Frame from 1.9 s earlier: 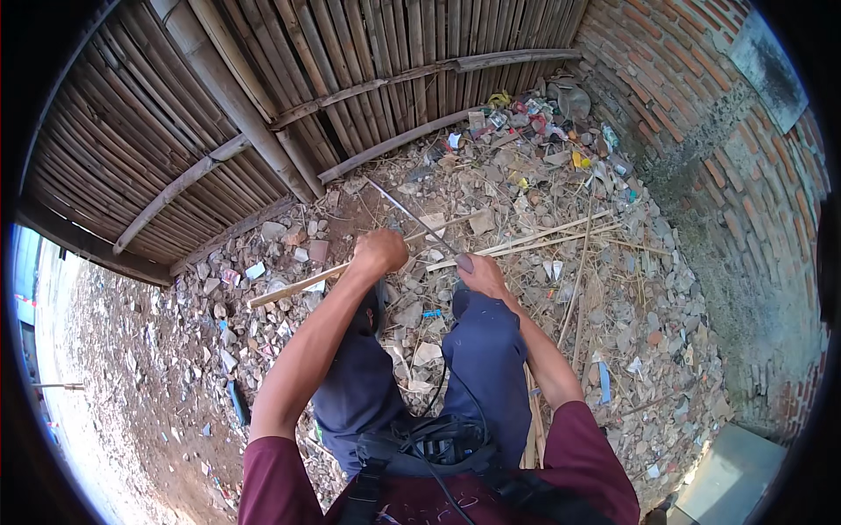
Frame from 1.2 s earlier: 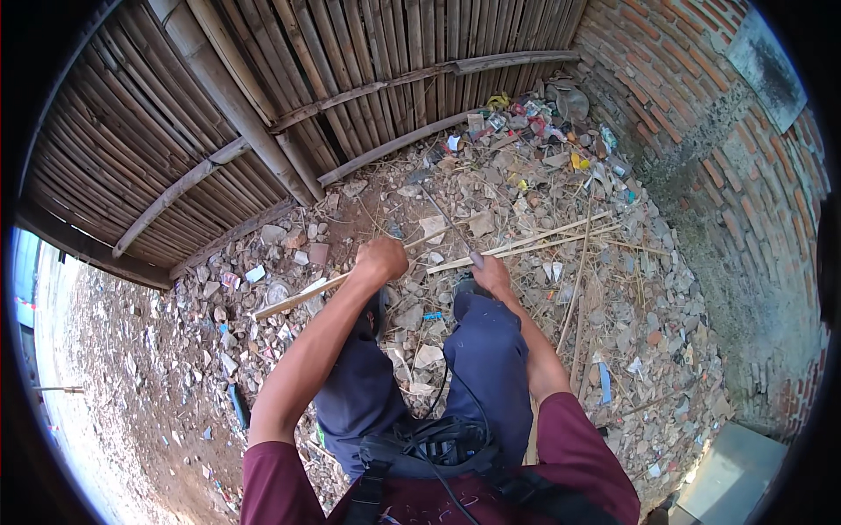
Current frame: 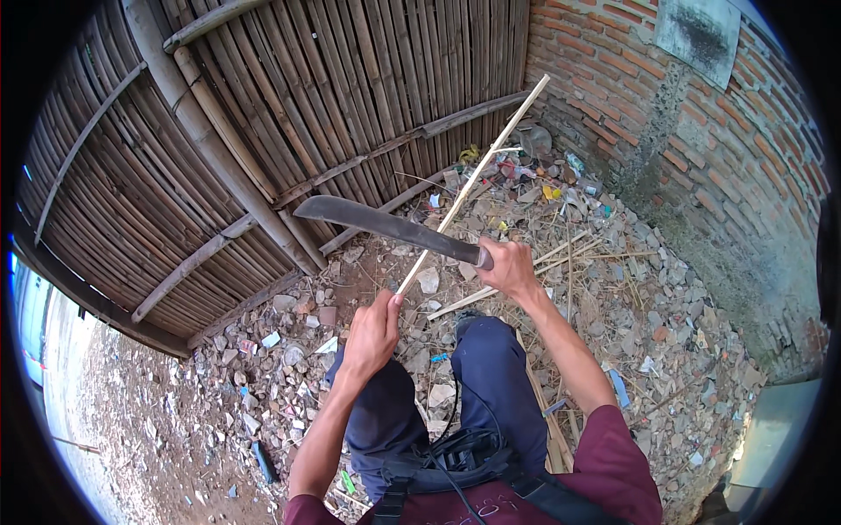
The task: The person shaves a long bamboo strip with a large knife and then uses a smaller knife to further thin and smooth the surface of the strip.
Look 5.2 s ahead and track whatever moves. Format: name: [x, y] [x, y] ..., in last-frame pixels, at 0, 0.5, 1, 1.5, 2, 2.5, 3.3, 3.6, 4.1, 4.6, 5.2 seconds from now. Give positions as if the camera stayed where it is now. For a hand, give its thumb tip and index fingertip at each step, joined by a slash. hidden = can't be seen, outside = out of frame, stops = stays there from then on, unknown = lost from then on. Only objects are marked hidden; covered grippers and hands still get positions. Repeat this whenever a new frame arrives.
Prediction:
large machete knife: [398, 228] [416, 212] [435, 208] [446, 189] [412, 233] [406, 247] [445, 197] [410, 255] [426, 203] [409, 228] [398, 251]
long bamboo strip: [420, 260] [427, 275] [429, 288] [427, 294] [428, 293] [430, 299] [429, 282] [433, 286] [429, 281] [424, 282] [430, 288]
left hand: [397, 297]/[392, 310] [402, 320]/[396, 331] [405, 327]/[400, 337] [401, 342]/[394, 353] [401, 343]/[394, 353] [401, 351]/[395, 361] [378, 370]/[372, 378] [388, 365]/[382, 372] [391, 362]/[385, 370] [388, 364]/[381, 368] [382, 369]/[377, 371]
right hand: [476, 259]/[480, 244] [492, 254]/[492, 252] [495, 265]/[493, 257] [495, 260]/[498, 258] [490, 273]/[491, 269] [490, 274]/[490, 269] [516, 248]/[517, 248] [503, 279]/[495, 265] [498, 268]/[496, 265] [488, 282]/[486, 272] [495, 275]/[491, 266]

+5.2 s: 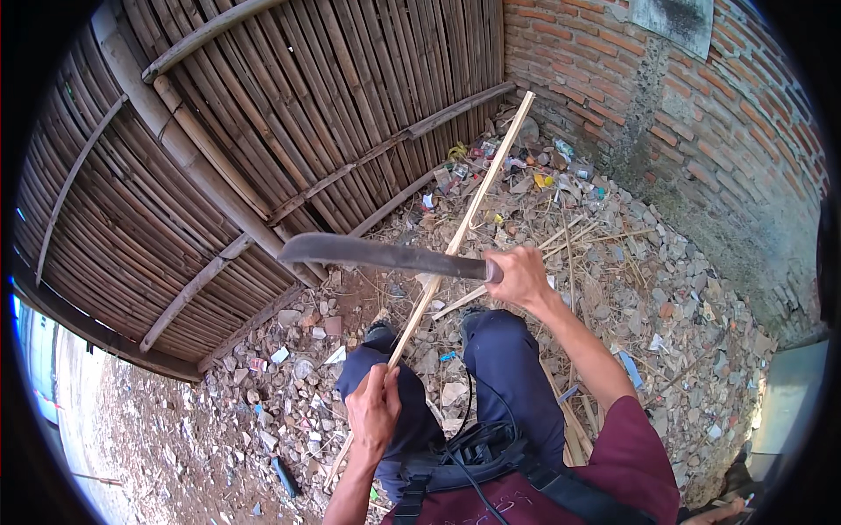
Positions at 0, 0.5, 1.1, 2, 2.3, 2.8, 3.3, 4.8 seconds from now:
large machete knife: [394, 256] [460, 163] [418, 241] [376, 305] [381, 296] [424, 205] [394, 267] [372, 298]
left hand: [390, 373]/[385, 376] [378, 383]/[373, 387] [384, 381]/[376, 382] [415, 358]/[414, 356] [414, 354]/[416, 354] [412, 373]/[409, 373] [410, 371]/[407, 371] [409, 349]/[403, 356]
right hand: [493, 269]/[488, 261] [518, 240]/[518, 239] [513, 273]/[504, 260] [474, 327]/[468, 307] [478, 316]/[472, 302] [496, 273]/[497, 266] [487, 301]/[486, 289] [466, 319]/[458, 307]

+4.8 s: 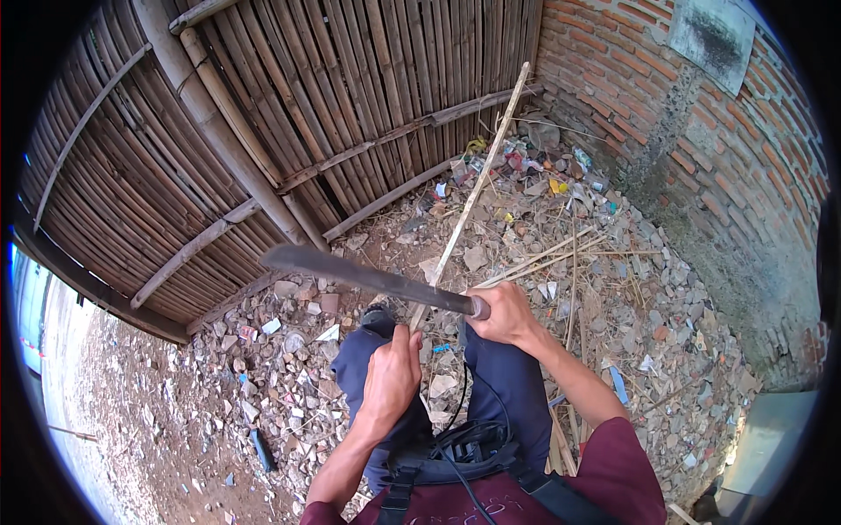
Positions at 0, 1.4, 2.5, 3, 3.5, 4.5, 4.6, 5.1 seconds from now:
large machete knife: [380, 281] [377, 263] [422, 202] [455, 175] [383, 267] [369, 283] stops
long bamboo strip: [442, 264] [430, 266] [430, 282] [438, 284] [449, 265] [446, 245] [446, 246] [451, 254]
left hand: [413, 337]/[406, 344] [410, 338]/[403, 346] [407, 353]/[398, 360] [405, 368]/[396, 375] [413, 346]/[418, 360] [415, 327]/[412, 348] [415, 325]/[413, 347] [419, 332]/[415, 349]
right hand: [473, 314]/[466, 301] [470, 308]/[465, 298] [487, 277]/[492, 278] [505, 257]/[510, 261] [475, 314]/[473, 300] [474, 302]/[468, 285] [471, 305]/[466, 290] [477, 290]/[476, 284]

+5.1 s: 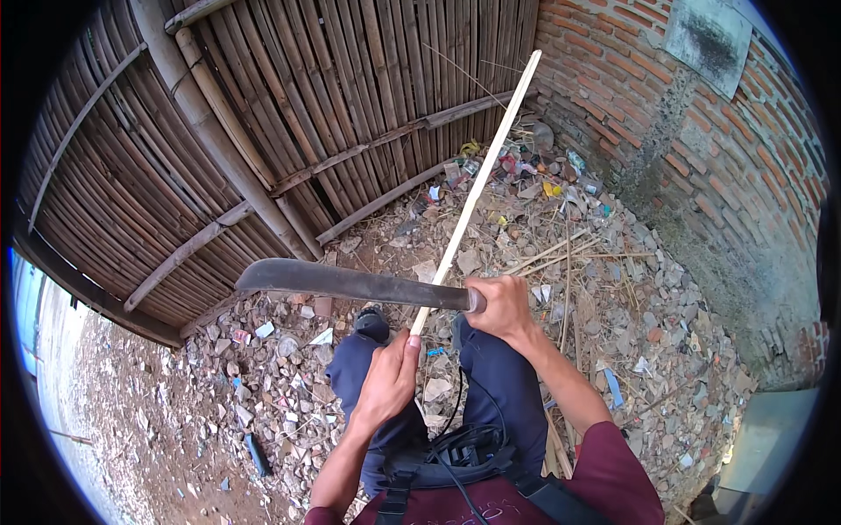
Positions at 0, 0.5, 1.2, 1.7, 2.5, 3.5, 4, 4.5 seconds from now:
large machete knife: [364, 285] [423, 198] [364, 314] [361, 302] [391, 257] [442, 200] stops
left hand: [414, 337]/[411, 354] [417, 350]/[415, 362] [418, 350]/[412, 363] [417, 346]/[409, 356] [400, 363]/[394, 376] [397, 379]/[387, 391] [395, 367]/[396, 379] [397, 368]/[392, 373]
right hand: [473, 294]/[472, 288] [480, 270]/[480, 269] [467, 308]/[463, 295] [473, 290]/[471, 284] [492, 267]/[490, 262] [515, 245]/[511, 238] [516, 259]/[511, 248] [501, 270]/[499, 262]

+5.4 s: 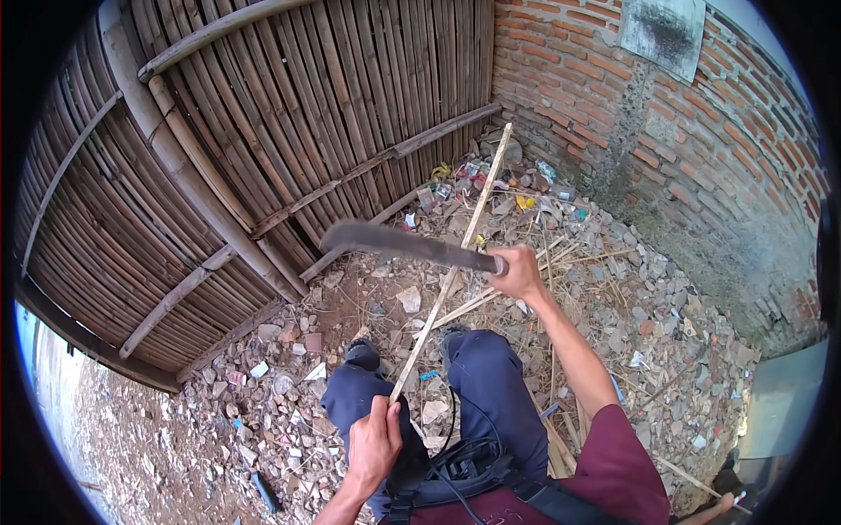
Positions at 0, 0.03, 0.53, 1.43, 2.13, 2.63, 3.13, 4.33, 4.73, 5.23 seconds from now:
large machete knife: [417, 247] [430, 216] [415, 242] [422, 209] [412, 236] [476, 163] [545, 229] [466, 202] [496, 214] [512, 216]
long bamboo strip: [440, 299] [439, 296] [434, 292] [424, 292] [439, 298] [433, 312] [376, 278] [243, 312] [313, 329] [389, 325]
left hand: [390, 407]/[385, 414] [388, 410]/[384, 417] [387, 396]/[384, 415] [383, 399]/[381, 427] [388, 411]/[382, 438] [378, 432]/[370, 458] [326, 395]/[326, 423] [280, 293]/[307, 285] [318, 315]/[346, 276] [329, 419]/[289, 384]
right hand: [485, 268]/[485, 264] [490, 257]/[492, 255] [485, 284]/[484, 279] [479, 271]/[478, 262] [488, 260]/[485, 256] [512, 231]/[515, 235] [525, 258]/[524, 266] [441, 239]/[425, 248] [460, 225]/[465, 241] [489, 217]/[477, 226]

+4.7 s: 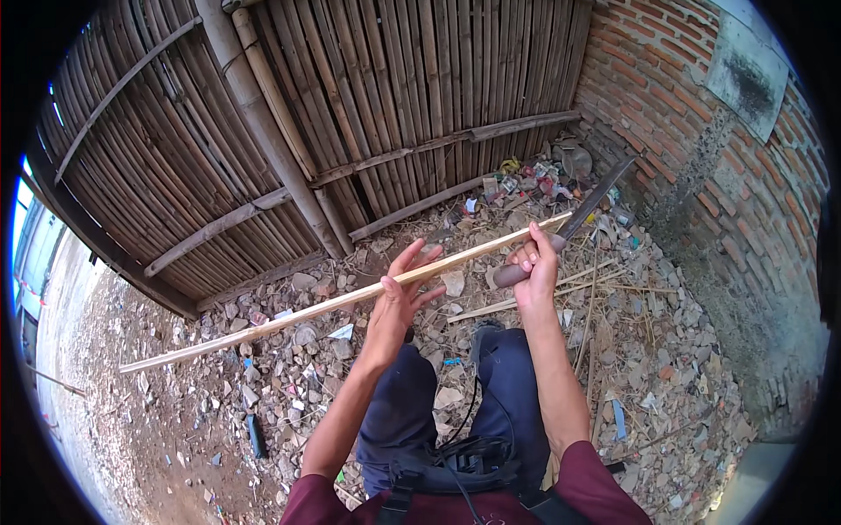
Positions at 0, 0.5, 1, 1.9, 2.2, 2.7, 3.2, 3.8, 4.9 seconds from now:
large machete knife: [573, 222] [587, 228] [608, 215] [632, 191] [645, 147] [391, 285] [423, 222] [398, 261] [386, 265]
long bamboo strip: [368, 291] [448, 305] [457, 298] [445, 285] [437, 241] [456, 173] [511, 172] [518, 161] [501, 170]
left hand: [385, 279]/[417, 245] [360, 386]/[329, 341] [340, 400]/[326, 371] [299, 385]/[284, 390] [322, 358]/[311, 372] [428, 313]/[424, 318] [439, 339]/[427, 349] [429, 347]/[415, 363] [421, 346]/[409, 364]
right hand: [536, 223]/[537, 240] [566, 223]/[551, 228] [584, 203]/[574, 211] [614, 170]/[600, 164] [606, 192]/[605, 183] [504, 320]/[499, 304] [514, 290]/[512, 273] [509, 285]/[505, 270] [495, 296]/[486, 280]

